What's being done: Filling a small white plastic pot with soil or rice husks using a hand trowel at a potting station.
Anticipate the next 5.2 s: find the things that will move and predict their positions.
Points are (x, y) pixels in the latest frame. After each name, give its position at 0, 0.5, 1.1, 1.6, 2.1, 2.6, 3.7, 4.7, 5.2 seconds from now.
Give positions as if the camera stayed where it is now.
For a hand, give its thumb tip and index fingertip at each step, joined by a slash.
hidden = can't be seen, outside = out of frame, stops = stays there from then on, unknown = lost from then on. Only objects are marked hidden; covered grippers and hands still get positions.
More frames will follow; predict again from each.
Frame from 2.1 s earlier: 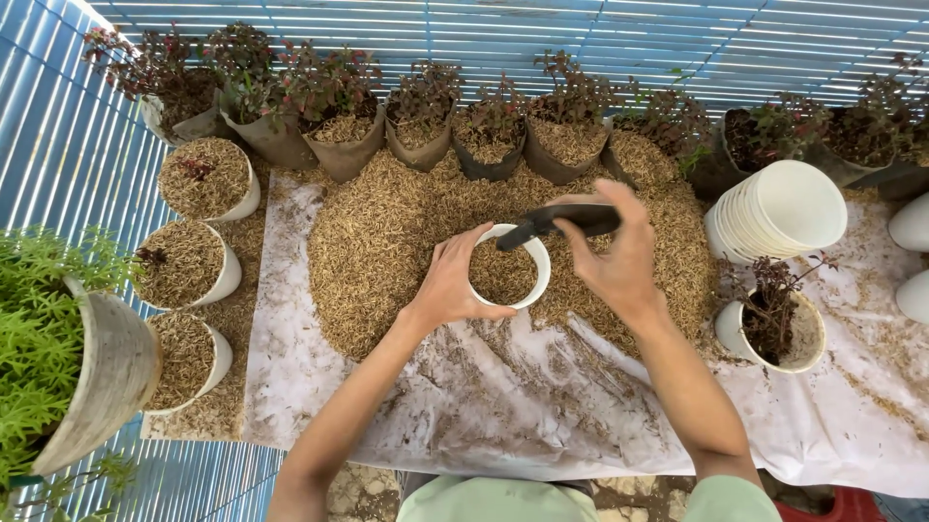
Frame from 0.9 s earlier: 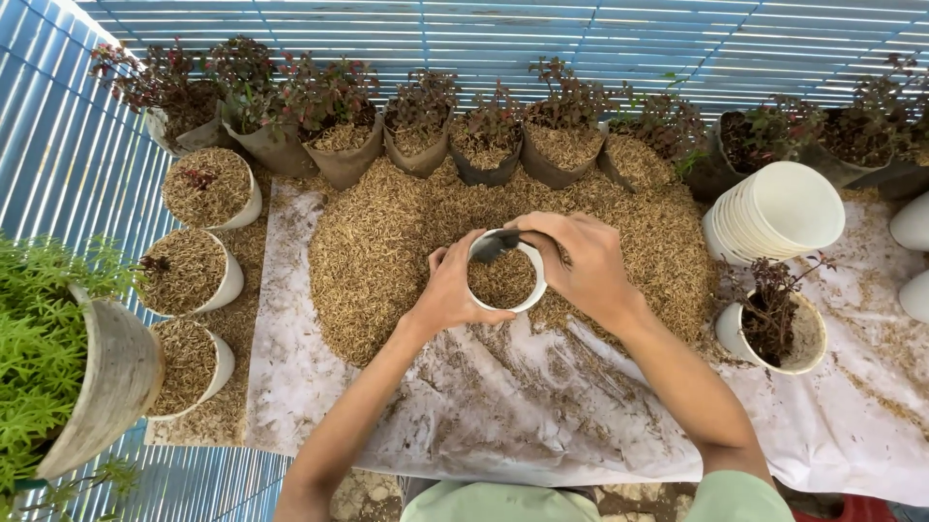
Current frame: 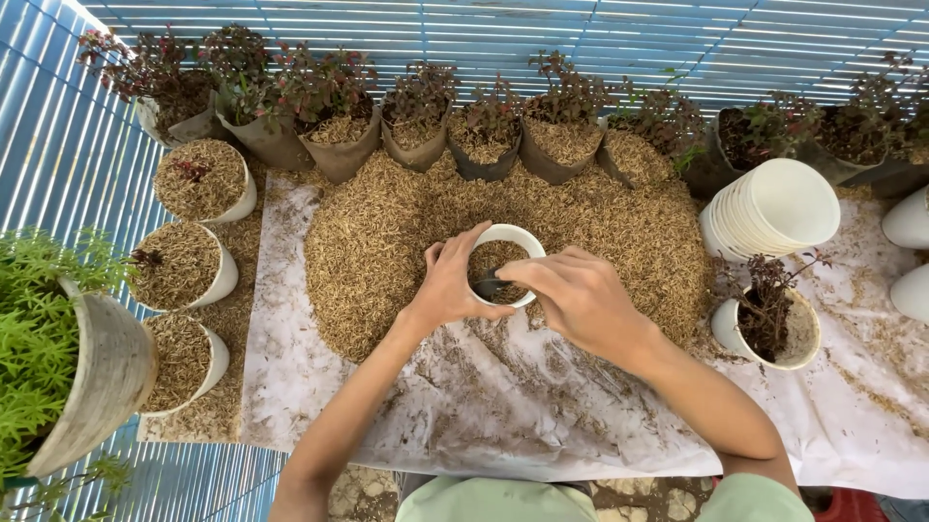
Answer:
small black hand trowel: (499, 286) (525, 277) (549, 259) (556, 240) (548, 223) (531, 217) (511, 278) (534, 241) (520, 241)
right hand: (534, 278)/(501, 277) (539, 270)/(522, 257) (575, 243)/(551, 233) (582, 226)/(568, 209) (577, 212)/(566, 199) (554, 205)/(546, 194) (549, 271)/(518, 264) (563, 233)/(547, 220) (550, 226)/(533, 219)

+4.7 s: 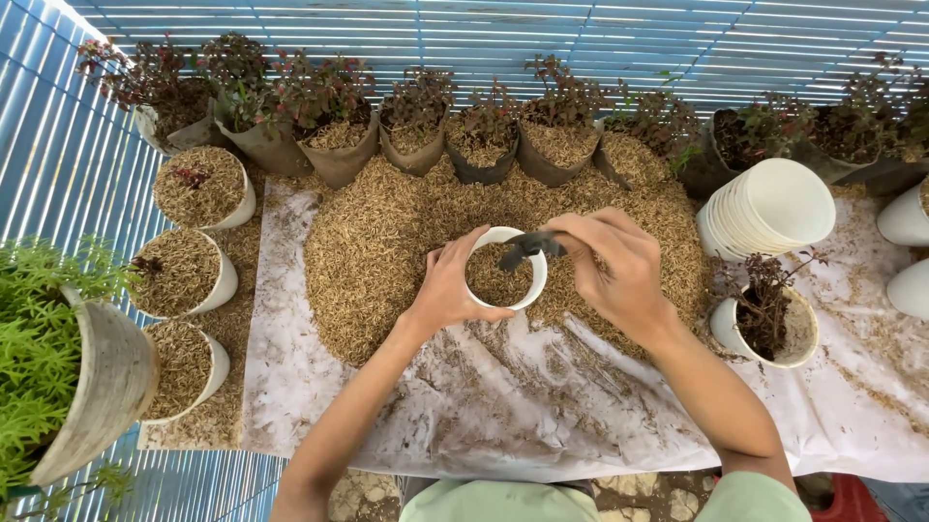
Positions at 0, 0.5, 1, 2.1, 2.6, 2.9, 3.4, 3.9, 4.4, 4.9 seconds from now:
small black hand trowel: (533, 244) (519, 243) (498, 256) (534, 231) (535, 259) (553, 259) (544, 235) (540, 253) (546, 263) (548, 264)
right hand: (562, 235)/(546, 222) (548, 228)/(532, 221) (528, 247)/(511, 242) (562, 220)/(543, 213) (563, 243)/(543, 236) (580, 239)/(571, 231) (574, 218)/(561, 216) (576, 236)/(562, 234) (584, 247)/(568, 242) (575, 244)/(564, 239)

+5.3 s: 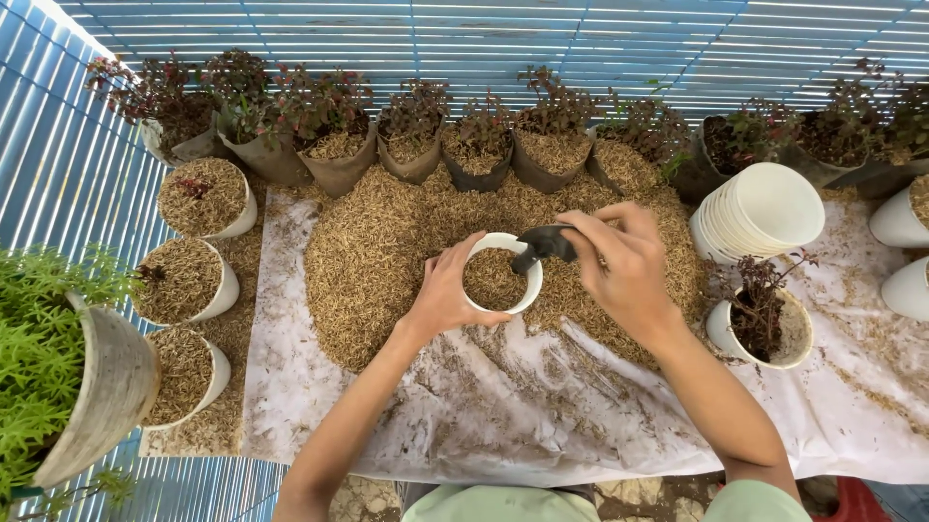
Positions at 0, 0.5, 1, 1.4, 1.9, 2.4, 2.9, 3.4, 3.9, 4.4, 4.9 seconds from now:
small black hand trowel: (543, 244) (532, 231) (506, 237) (484, 263) (501, 289) (526, 276) (546, 245) (534, 232) (498, 240) (496, 278) (503, 261)
right hand: (569, 228)/(561, 217) (556, 220)/(548, 212) (531, 224)/(519, 222) (507, 257)/(490, 256) (515, 278)/(499, 280) (550, 265)/(534, 257) (571, 237)/(559, 221) (554, 222)/(546, 213) (527, 231)/(519, 230) (523, 269)/(509, 267) (528, 254)/(515, 248)

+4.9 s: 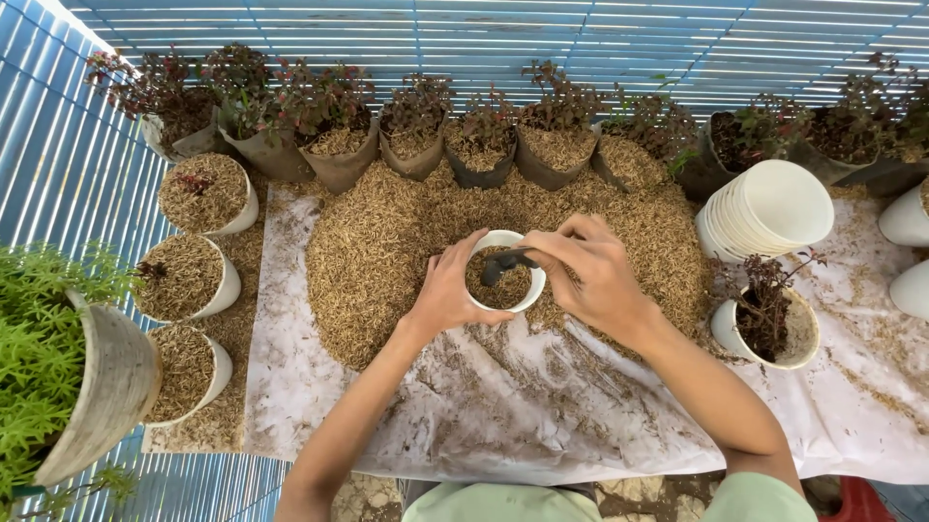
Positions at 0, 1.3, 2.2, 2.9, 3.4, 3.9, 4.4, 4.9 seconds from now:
small black hand trowel: (507, 260) (541, 251) (505, 256) (498, 234) (494, 280) (540, 264) (537, 234) (515, 226)
right hand: (532, 252)/(519, 246) (567, 241)/(554, 228) (529, 246)/(518, 234) (518, 225)/(506, 217) (522, 273)/(505, 267) (566, 252)/(549, 239) (563, 228)/(553, 216) (538, 214)/(527, 209)

